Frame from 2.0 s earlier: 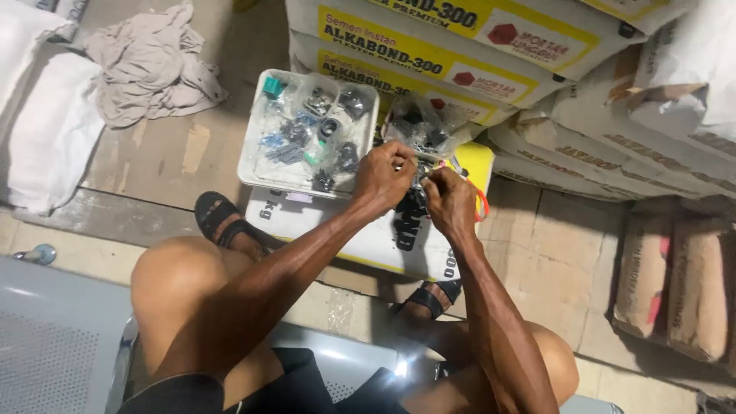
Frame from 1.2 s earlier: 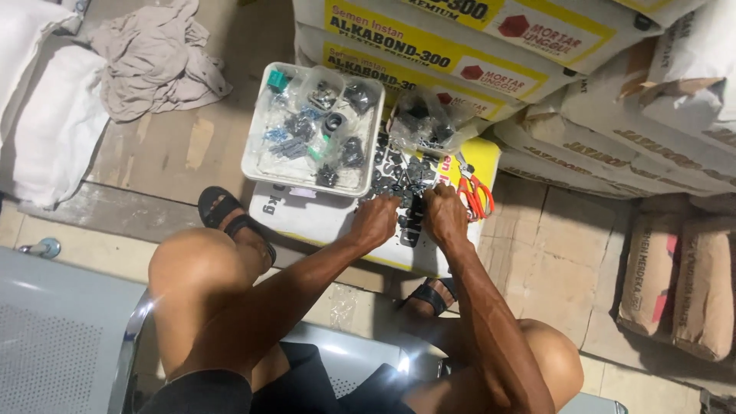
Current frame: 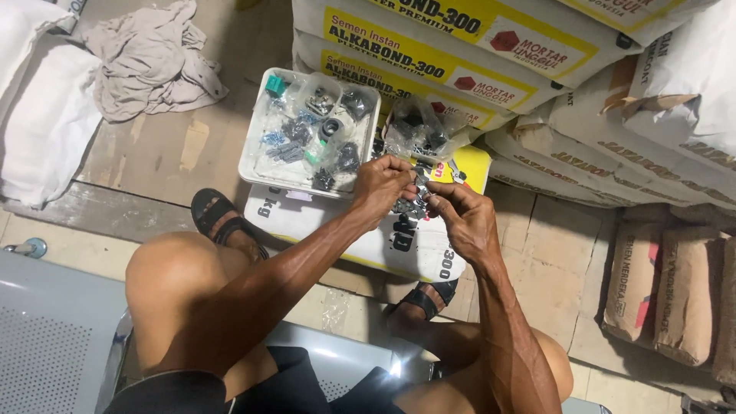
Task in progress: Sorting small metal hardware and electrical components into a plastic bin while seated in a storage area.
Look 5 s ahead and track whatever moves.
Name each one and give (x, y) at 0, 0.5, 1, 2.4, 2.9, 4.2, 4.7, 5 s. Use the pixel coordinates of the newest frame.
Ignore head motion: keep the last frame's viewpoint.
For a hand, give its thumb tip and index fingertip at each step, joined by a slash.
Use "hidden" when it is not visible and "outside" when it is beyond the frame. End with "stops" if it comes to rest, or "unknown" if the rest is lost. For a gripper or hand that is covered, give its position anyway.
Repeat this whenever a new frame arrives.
small silver metal pin: (423, 191) (426, 189) (426, 194) (458, 202) (429, 194) (420, 182) (424, 192) (427, 198)
left hand: (410, 174)/(407, 170) (420, 185)/(424, 181) (415, 193)/(425, 189) (387, 217)/(389, 213) (417, 175)/(419, 171) (394, 181)/(401, 180) (372, 225)/(373, 213) (375, 222)/(375, 212)
right hand: (433, 198)/(428, 185) (429, 197)/(426, 186) (430, 195)/(430, 191) (462, 200)/(460, 203) (440, 205)/(436, 194) (417, 186)/(419, 187) (433, 204)/(430, 198) (429, 212)/(424, 208)

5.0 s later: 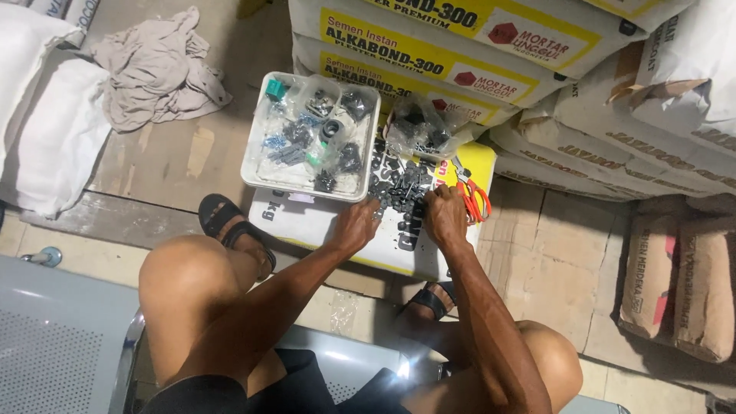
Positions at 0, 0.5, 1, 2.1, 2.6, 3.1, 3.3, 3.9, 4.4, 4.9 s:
small black rubber ring: hidden hidden (411, 186) (416, 182) (427, 180) (423, 183) hidden hidden hidden hidden
left hand: (377, 221)/(377, 211) (382, 208)/(382, 210) (406, 189)/(408, 185) (406, 181)/(411, 180) (419, 184)/(429, 183) (413, 213)/(420, 208) (409, 205)/(403, 204) (404, 208)/(396, 204) (395, 223)/(393, 222) (400, 221)/(401, 224)
right hand: (432, 209)/(427, 206) (429, 214)/(428, 209) (442, 198)/(436, 188) (428, 197)/(423, 187) (434, 188)/(436, 168) (428, 187)/(432, 182) (416, 193)/(417, 189) (430, 216)/(428, 206) (423, 214)/(425, 206) (433, 207)/(431, 209)

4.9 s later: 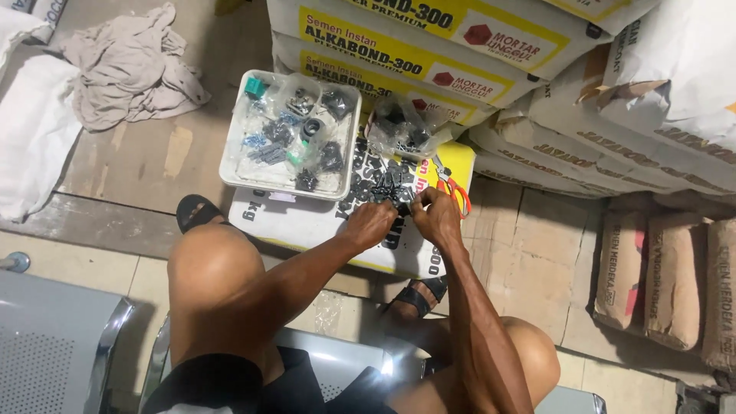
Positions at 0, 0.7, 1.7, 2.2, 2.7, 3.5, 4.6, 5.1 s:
small silver metal pin: (419, 202) (414, 196) (409, 196) (409, 184) hidden hidden (427, 187) (417, 186)
left hand: (384, 219)/(385, 222) (396, 180)/(401, 179) (400, 194)/(412, 197) (399, 172)/(411, 173) (371, 233)/(368, 233) (367, 217)/(372, 214) (387, 175)/(387, 174) (392, 170)/(390, 168)
right hand: (416, 204)/(414, 206) (428, 198)/(422, 194) (414, 200)/(408, 197) (402, 193)/(414, 163) (417, 203)/(416, 199) (414, 213)/(412, 209) (434, 188)/(434, 184) (425, 181)/(423, 175)

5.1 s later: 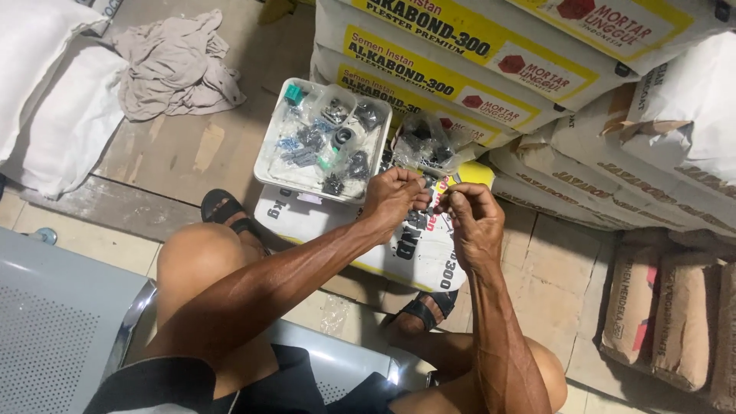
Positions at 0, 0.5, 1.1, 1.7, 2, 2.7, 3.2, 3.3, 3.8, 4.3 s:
small silver metal pin: (445, 198) (433, 191) (441, 190) (438, 202) (458, 210) (440, 214) (439, 214) (448, 212) (454, 212) (436, 196)
left hand: (420, 181)/(418, 180) (422, 175)/(420, 172) (430, 187)/(437, 186) (382, 249)/(380, 248) (388, 252)/(391, 249) (366, 241)/(366, 237) (368, 220)/(366, 220) (366, 223)/(367, 221) (380, 238)/(386, 226) (425, 185)/(422, 178)
right hand: (453, 194)/(451, 188) (440, 198)/(438, 185) (444, 192)/(446, 182) (431, 206)/(432, 196) (459, 215)/(456, 209) (446, 217)/(446, 213) (448, 219)/(444, 215) (446, 214)/(444, 212) (453, 209)/(455, 202) (444, 213)/(442, 192)

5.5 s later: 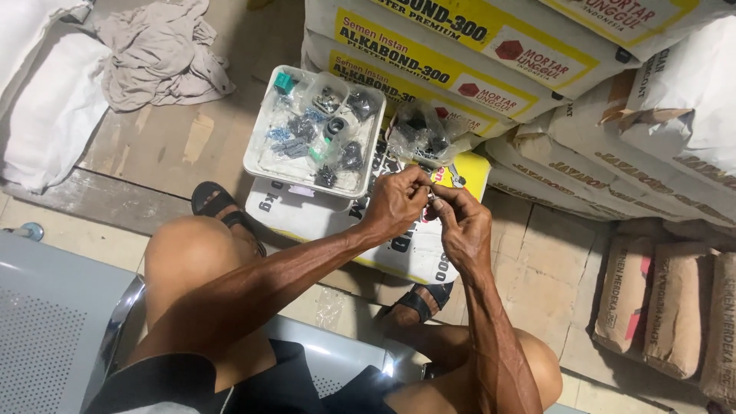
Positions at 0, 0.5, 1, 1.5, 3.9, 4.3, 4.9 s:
left hand: (423, 188)/(431, 186) (422, 187)/(433, 188) (399, 218)/(389, 219) (392, 222)/(383, 226) (11, 397)/(74, 315) (173, 383)/(191, 323) (386, 259)/(385, 249)
right hand: (437, 199)/(433, 187) (437, 193)/(435, 183) (414, 194)/(415, 191) (421, 223)/(425, 216) (428, 219)/(427, 216) stops

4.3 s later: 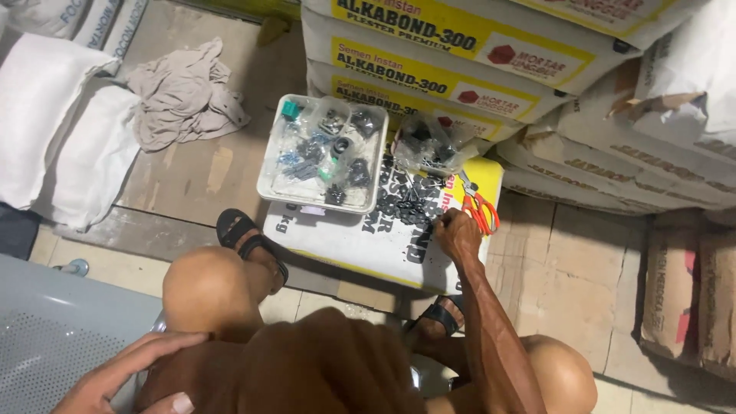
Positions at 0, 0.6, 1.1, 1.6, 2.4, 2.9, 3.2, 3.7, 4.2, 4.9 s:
small silver metal pin: hidden hidden (448, 222) hidden hidden (409, 231) (407, 230) (415, 218) (421, 219) hidden
small black rubber ring: hidden hidden hidden (379, 236) (395, 229) (402, 225) (404, 226) (411, 216) (418, 218) hidden
left hand: (191, 395)/(207, 337) (397, 267)/(396, 257) (382, 250)/(381, 232) (387, 238)/(387, 234) (393, 228)/(393, 224) (402, 225)/(401, 219) (403, 226)/(403, 221) (403, 216)/(409, 214) (404, 225)/(419, 219) (388, 246)/(388, 250)
right hand: (440, 220)/(442, 222) (440, 225)/(438, 221) (417, 229)/(417, 223) (420, 224)/(418, 222) (455, 228)/(455, 226) (414, 237)/(412, 237) (410, 239)/(404, 238) (413, 228)/(417, 213) (420, 220)/(426, 217) (430, 228)/(429, 220)

